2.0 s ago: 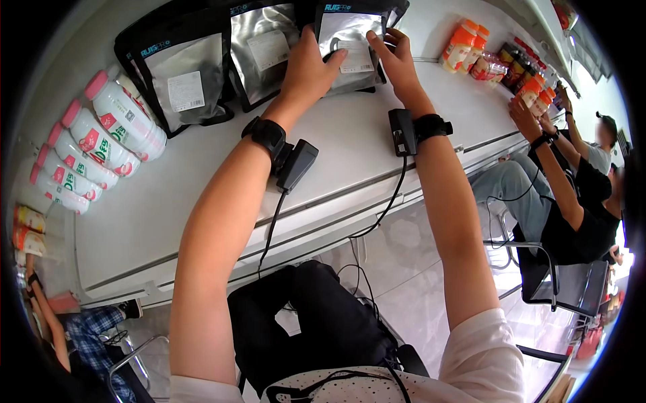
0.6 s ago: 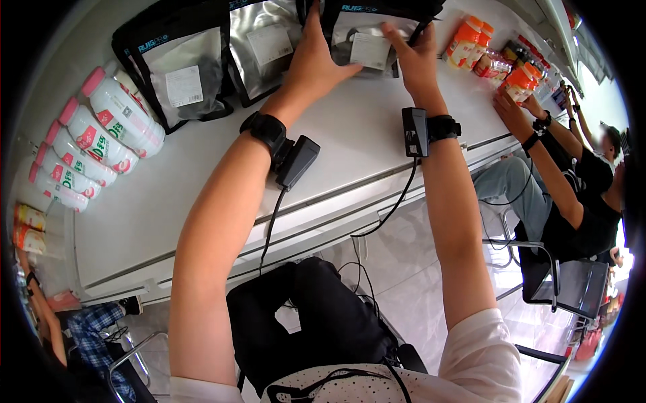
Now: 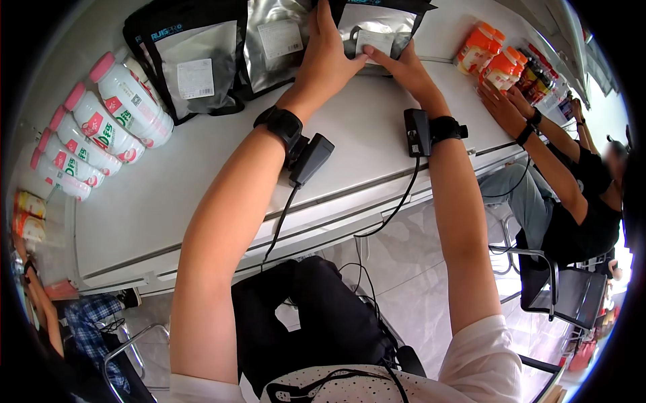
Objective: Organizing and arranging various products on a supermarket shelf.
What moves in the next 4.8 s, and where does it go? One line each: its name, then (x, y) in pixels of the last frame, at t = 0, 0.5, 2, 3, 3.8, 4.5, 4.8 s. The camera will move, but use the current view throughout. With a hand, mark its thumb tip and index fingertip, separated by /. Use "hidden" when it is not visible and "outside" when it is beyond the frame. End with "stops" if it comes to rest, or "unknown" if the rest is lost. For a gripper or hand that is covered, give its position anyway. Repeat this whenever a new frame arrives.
small silver pouch with black trim: hidden hidden (451, 26) (376, 49) (379, 35) (372, 28) (374, 28)
left hand: (368, 54)/outside (359, 52)/outside (359, 66)/(361, 27) (337, 55)/(342, 15) (342, 54)/(338, 3) (353, 66)/(344, 5) (348, 62)/(344, 4)
right hand: (364, 51)/(384, 32) (363, 42)/(381, 29) (456, 55)/(459, 54) (409, 46)/(397, 42) (367, 66)/(399, 31) (364, 76)/(397, 25) (361, 73)/(392, 31)

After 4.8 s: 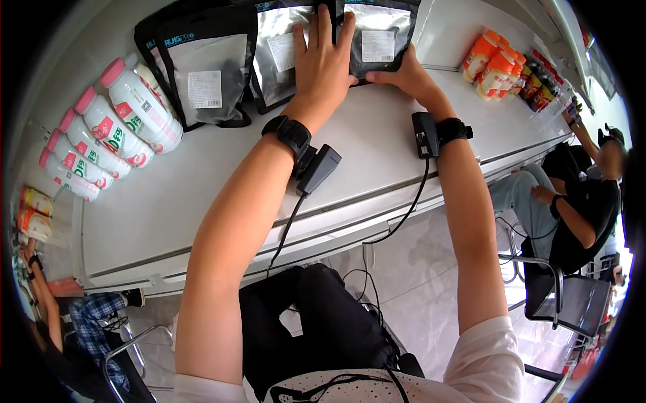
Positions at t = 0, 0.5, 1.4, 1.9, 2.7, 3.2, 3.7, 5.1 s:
large silver pouch with black trim: (206, 73) (206, 73) (206, 73) (206, 73) (206, 73) (206, 73) (206, 73) (245, 42)
left hand: (355, 72)/(351, 14) (358, 79)/(351, 18) (364, 77)/(353, 19) (374, 77)/(364, 15) (373, 76)/(362, 16) (375, 68)/(358, 12) (259, 42)/(213, 1) (270, 67)/(233, 39)
right hand: (368, 82)/(398, 40) (370, 58)/(394, 46) (365, 67)/(393, 44) (368, 58)/(405, 36) (365, 59)/(396, 37) (368, 58)/(400, 37) (427, 39)/(435, 35) (322, 23)/(327, 37)

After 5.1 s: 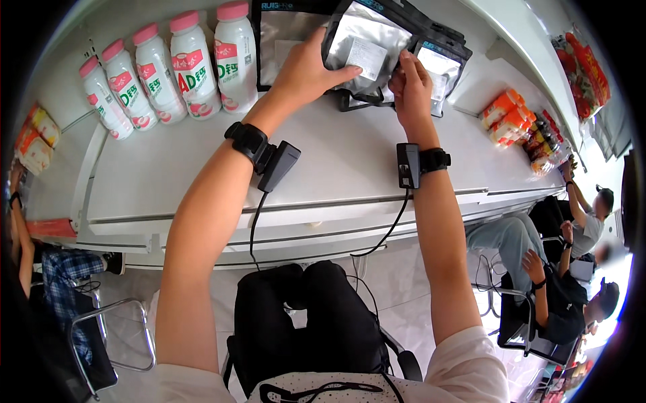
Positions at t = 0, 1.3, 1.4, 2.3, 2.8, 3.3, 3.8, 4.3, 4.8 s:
large silver pouch with black trim: (367, 48) (389, 40) (384, 42) (362, 52) (356, 56) (347, 56) (339, 58) (326, 56) (316, 56)
left hand: (361, 74)/(331, 36) (301, 19)/(300, 13) (323, 26)/(312, 20) (352, 54)/(329, 38) (333, 36)/(319, 33) (314, 27)/(302, 22) (332, 35)/outside (359, 66)/(361, 10) (350, 64)/(348, 14)
right hand: (405, 54)/(404, 66) (400, 52)/(392, 61) (396, 55)/(390, 68) (376, 60)/(365, 64) (361, 69)/(367, 81) (358, 70)/(364, 75) (353, 74)/(356, 74) (344, 85)/(346, 72) (343, 77)/(350, 51)

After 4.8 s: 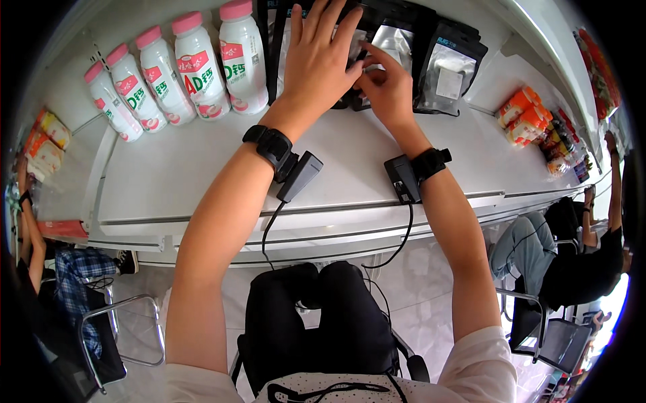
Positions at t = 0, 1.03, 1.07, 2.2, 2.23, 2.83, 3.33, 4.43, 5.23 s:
cream-colored drink bottle: (331, 224) (331, 224) (331, 224) (331, 224) (331, 224) (331, 224) (331, 224) (330, 205) (294, 187)
left hand: (362, 61)/(357, 8) (352, 56)/(348, 13) (352, 57)/(348, 13) (353, 46)/(350, 9) (351, 46)/(348, 10) (269, 54)/(249, 39) (208, 110)/(196, 131) (254, 122)/(236, 127) (255, 125)/(239, 133)
right hand: (355, 74)/(362, 48) (362, 72)/(366, 44) (363, 72)/(367, 44) (371, 69)/(377, 42) (370, 71)/(376, 44) (402, 69)/(407, 62) (395, 83)/(387, 84) (323, 203)/(343, 180) (317, 195)/(322, 186)

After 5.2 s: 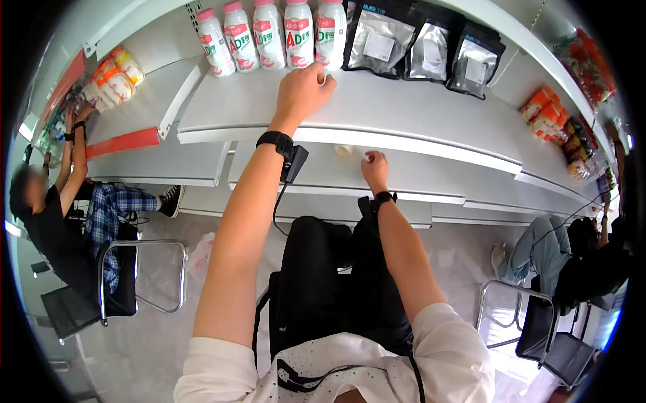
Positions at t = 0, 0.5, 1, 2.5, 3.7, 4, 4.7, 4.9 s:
cream-colored drink bottle: (344, 150) (350, 155) (356, 160) (319, 44) (305, 43) stops
left hand: (330, 79)/(317, 84) (334, 81)/(319, 84) (333, 77)/(322, 79) (333, 69)/(304, 53) (326, 67)/(296, 59) (325, 71)/(294, 59) stops
right hand: (363, 160)/(368, 153) (307, 138)/(312, 129) (362, 153)/(360, 154) (380, 67)/(404, 56) (388, 69)/(403, 62) (393, 68)/(401, 65) (390, 70)/(404, 59) (390, 69)/(405, 57)

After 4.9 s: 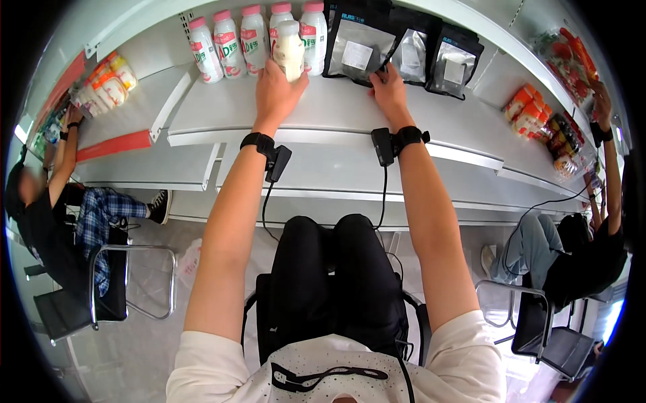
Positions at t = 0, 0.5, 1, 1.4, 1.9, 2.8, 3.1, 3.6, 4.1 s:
cream-colored drink bottle: (289, 51) (288, 52) (286, 51) (289, 54) (307, 56) (371, 64) (381, 63) (370, 68) (370, 65)
left hand: (305, 76)/(279, 66) (308, 76)/(279, 65) (304, 73)/(273, 56) (303, 74)/(278, 60) (306, 75)/(301, 65) (299, 78)/(301, 59) (288, 85)/(294, 56) (295, 77)/(291, 56) (302, 72)/(292, 59)
right hand: (372, 75)/(386, 63) (367, 75)/(385, 65) (370, 74)/(387, 70) (377, 74)/(382, 66) (363, 80)/(367, 68) (349, 83)/(372, 70) (360, 78)/(382, 71) (351, 84)/(365, 75) (349, 84)/(370, 71)

